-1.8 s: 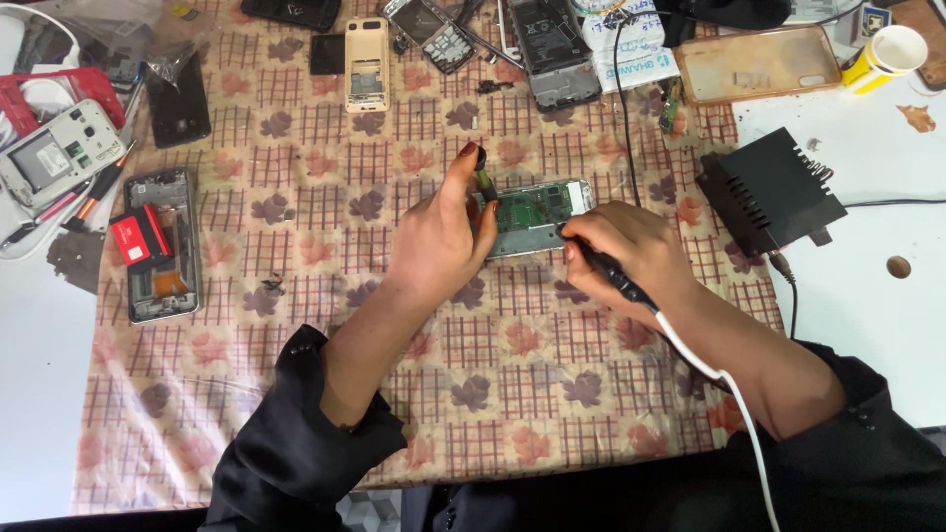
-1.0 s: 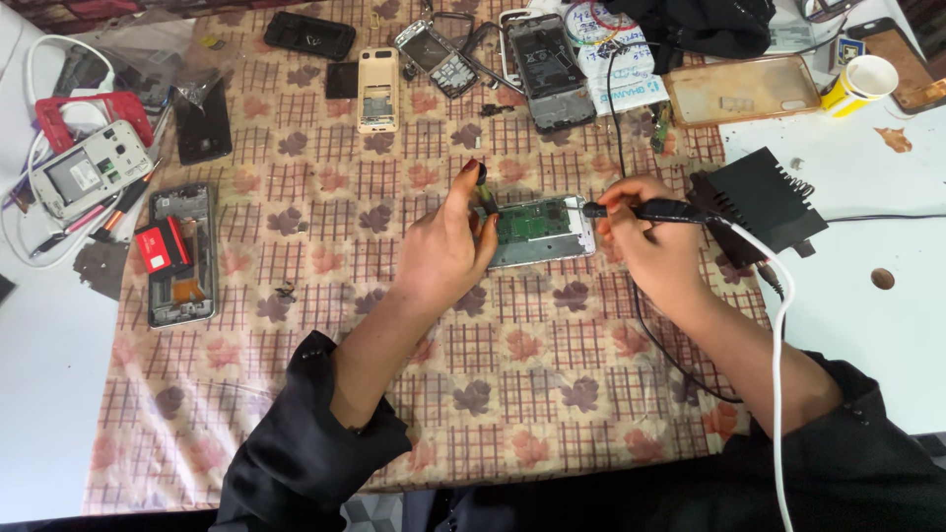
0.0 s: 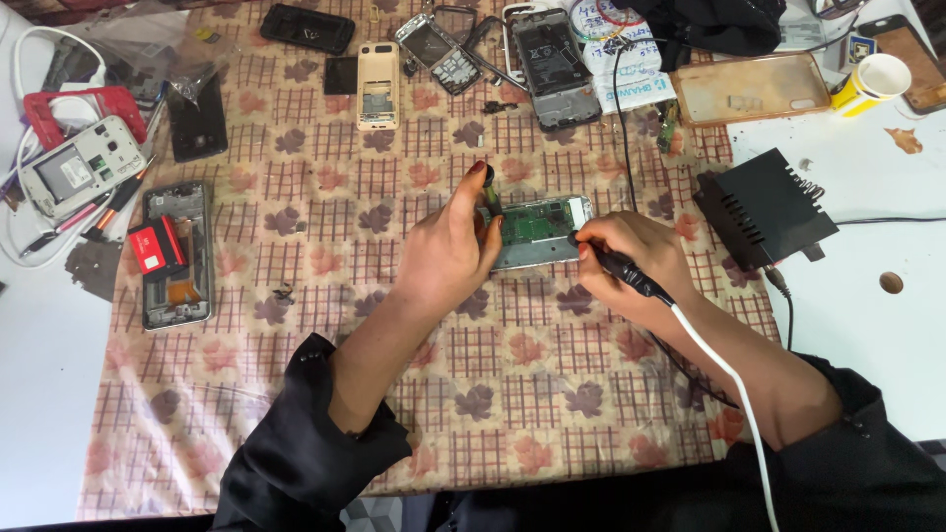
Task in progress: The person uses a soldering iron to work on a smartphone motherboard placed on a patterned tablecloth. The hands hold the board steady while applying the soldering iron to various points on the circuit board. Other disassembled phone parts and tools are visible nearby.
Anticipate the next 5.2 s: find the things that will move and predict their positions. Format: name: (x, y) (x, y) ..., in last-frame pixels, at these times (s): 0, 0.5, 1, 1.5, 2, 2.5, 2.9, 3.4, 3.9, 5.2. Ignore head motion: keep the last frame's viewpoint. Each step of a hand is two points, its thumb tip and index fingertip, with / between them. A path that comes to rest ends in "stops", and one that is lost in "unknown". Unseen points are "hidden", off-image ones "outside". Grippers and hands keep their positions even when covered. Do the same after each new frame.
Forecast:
black soldering iron with white cord: (621, 266) (658, 214) (658, 215) (637, 248) (647, 231) (659, 213) (630, 252) (645, 226) (672, 189) (638, 247)
right hand: (587, 250)/(592, 237) (615, 215)/(609, 212) (614, 213)/(608, 209) (592, 233)/(595, 223) (602, 230)/(600, 220) (613, 211)/(610, 210) (590, 239)/(593, 225) (604, 229)/(598, 223) (634, 190)/(624, 193) (595, 236)/(600, 225)

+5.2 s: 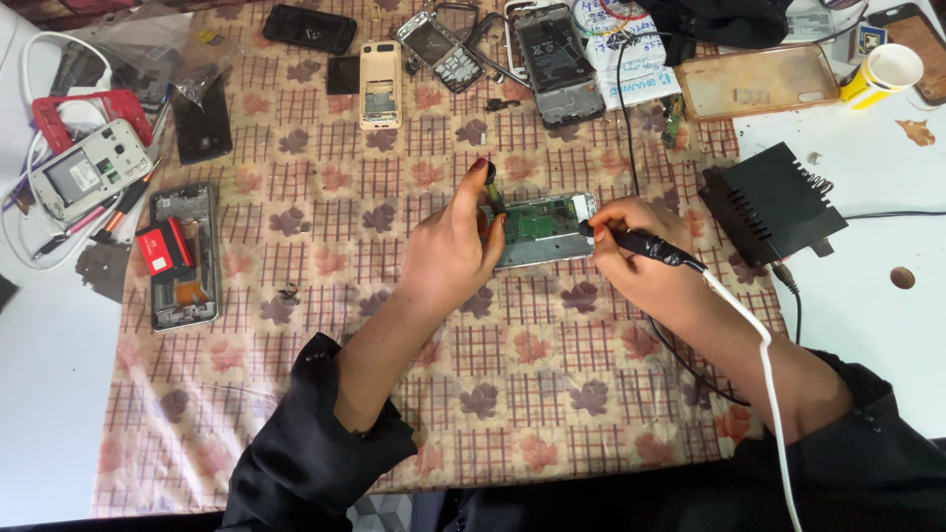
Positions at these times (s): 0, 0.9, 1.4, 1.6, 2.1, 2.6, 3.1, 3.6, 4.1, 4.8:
black soldering iron with white cord: (641, 244) (662, 211) (668, 189) (671, 190) (667, 190) (665, 192) (665, 199) (659, 205) (662, 203) (666, 201)
right hand: (598, 233)/(603, 222) (614, 209)/(612, 207) (627, 190)/(621, 193) (632, 188)/(624, 193) (628, 188)/(621, 194) (623, 192)/(618, 196) (619, 195)/(615, 199) (615, 204)/(611, 203) (618, 201)/(616, 199) (621, 196)/(617, 197)

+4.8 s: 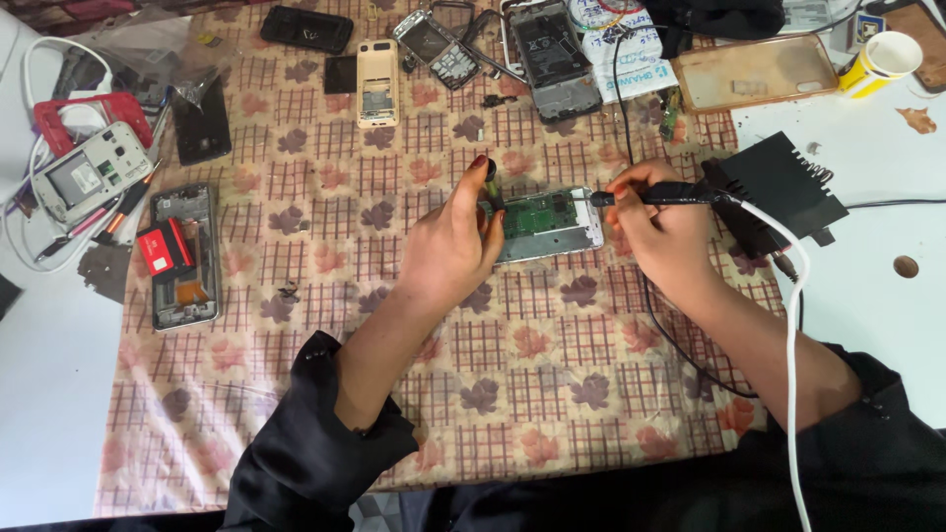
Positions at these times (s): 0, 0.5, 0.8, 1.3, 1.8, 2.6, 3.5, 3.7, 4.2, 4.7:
black soldering iron with white cord: (664, 194) (662, 195) (663, 196) (660, 198) (660, 200) (657, 203) (668, 186) (668, 187) (656, 205) (633, 249)
right hand: (618, 190)/(615, 191) (618, 197)/(614, 197) (623, 194)/(618, 196) (619, 197)/(616, 199) (619, 194)/(616, 199) (616, 200)/(614, 201) (627, 187)/(622, 188) (629, 186)/(623, 191) (614, 204)/(614, 202) (592, 215)/(591, 218)

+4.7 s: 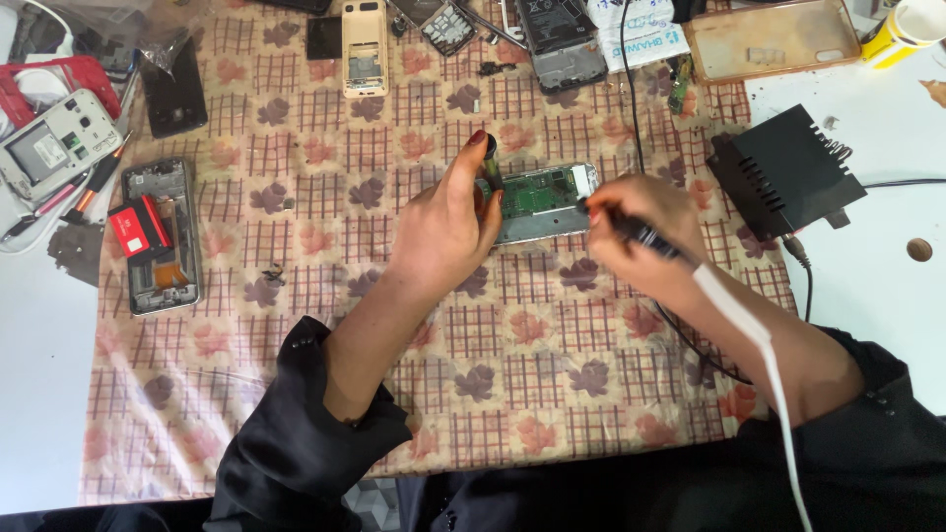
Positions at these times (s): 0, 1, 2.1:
black soldering iron with white cord: (639, 232) (673, 172) (676, 164)
right hand: (596, 195)/(595, 198) (631, 169)/(625, 176) (633, 161)/(628, 168)

